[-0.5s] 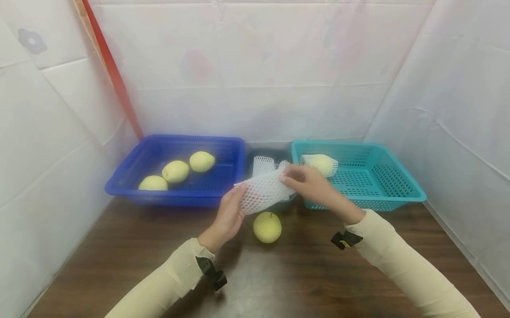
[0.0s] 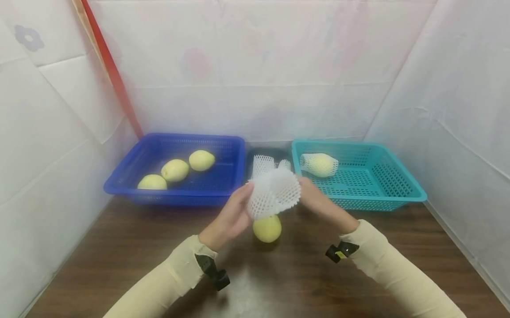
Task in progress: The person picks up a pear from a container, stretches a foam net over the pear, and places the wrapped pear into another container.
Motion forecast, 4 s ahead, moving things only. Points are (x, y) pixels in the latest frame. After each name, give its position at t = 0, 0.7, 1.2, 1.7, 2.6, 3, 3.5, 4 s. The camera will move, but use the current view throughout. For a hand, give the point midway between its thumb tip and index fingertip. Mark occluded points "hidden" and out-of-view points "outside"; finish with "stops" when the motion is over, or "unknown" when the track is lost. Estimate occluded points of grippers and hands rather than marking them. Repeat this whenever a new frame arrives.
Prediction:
yellow pear: (267, 228) (267, 228) (267, 228) (267, 228) (267, 228) (267, 228) (269, 223) (270, 217)
white foam net sleeve: (273, 193) (268, 205) (270, 205) (268, 217) (267, 223) (266, 223) (266, 222) (268, 215)
left hand: (252, 181) (255, 190) (250, 192) (250, 205) (248, 213) (248, 218) (252, 207) (260, 206)

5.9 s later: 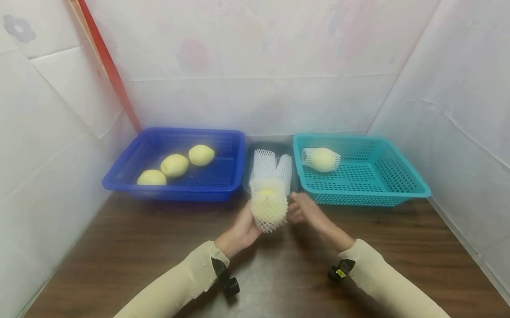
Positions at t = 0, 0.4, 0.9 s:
yellow pear: (269, 205) (277, 205) (280, 195)
white foam net sleeve: (269, 206) (277, 205) (281, 193)

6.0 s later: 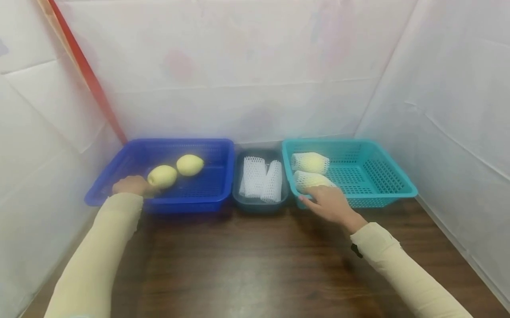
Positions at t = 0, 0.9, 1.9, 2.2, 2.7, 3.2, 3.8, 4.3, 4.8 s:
yellow pear: hidden (141, 166) (177, 161) (199, 168) (240, 186) (253, 195) (258, 213) (261, 226) (261, 232)
left hand: (142, 190) (135, 166) (174, 157) (197, 165) (237, 184) (252, 194) (255, 214) (255, 228) (255, 233)
right hand: (294, 197) (294, 196) (293, 195) (279, 185) (240, 177) (241, 191) (248, 214) (251, 228) (251, 233)

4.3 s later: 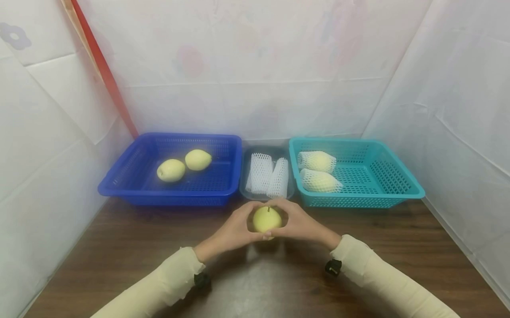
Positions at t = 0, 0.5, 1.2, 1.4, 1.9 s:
right hand: (257, 223) (257, 228) (259, 213) (262, 188) (261, 150)

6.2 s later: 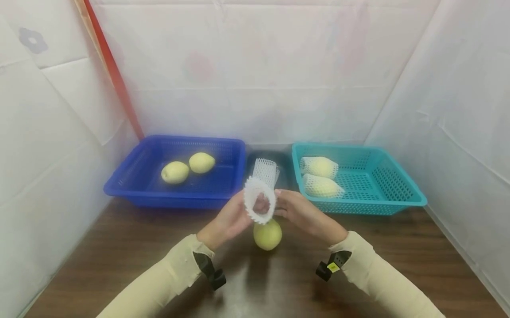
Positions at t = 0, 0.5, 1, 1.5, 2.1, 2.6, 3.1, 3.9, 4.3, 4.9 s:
yellow pear: (268, 234) (268, 234) (268, 234) (268, 234) (268, 234) (268, 234) (267, 229) (263, 218) (262, 217) (267, 211)
white foam net sleeve: hidden (265, 200) (266, 209) (267, 221) (267, 227) (265, 227) (263, 223) (257, 215) (261, 216) (267, 212)

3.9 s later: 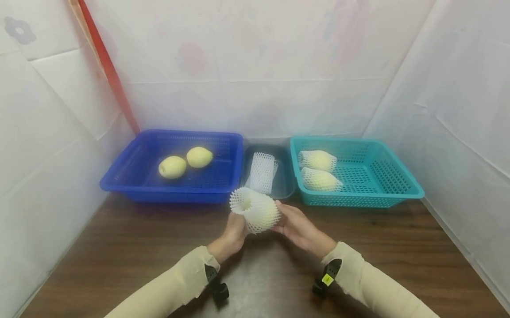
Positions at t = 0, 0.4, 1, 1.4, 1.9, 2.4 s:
white foam net sleeve: (256, 210) (260, 211) (265, 207) (258, 205) (265, 205) hidden

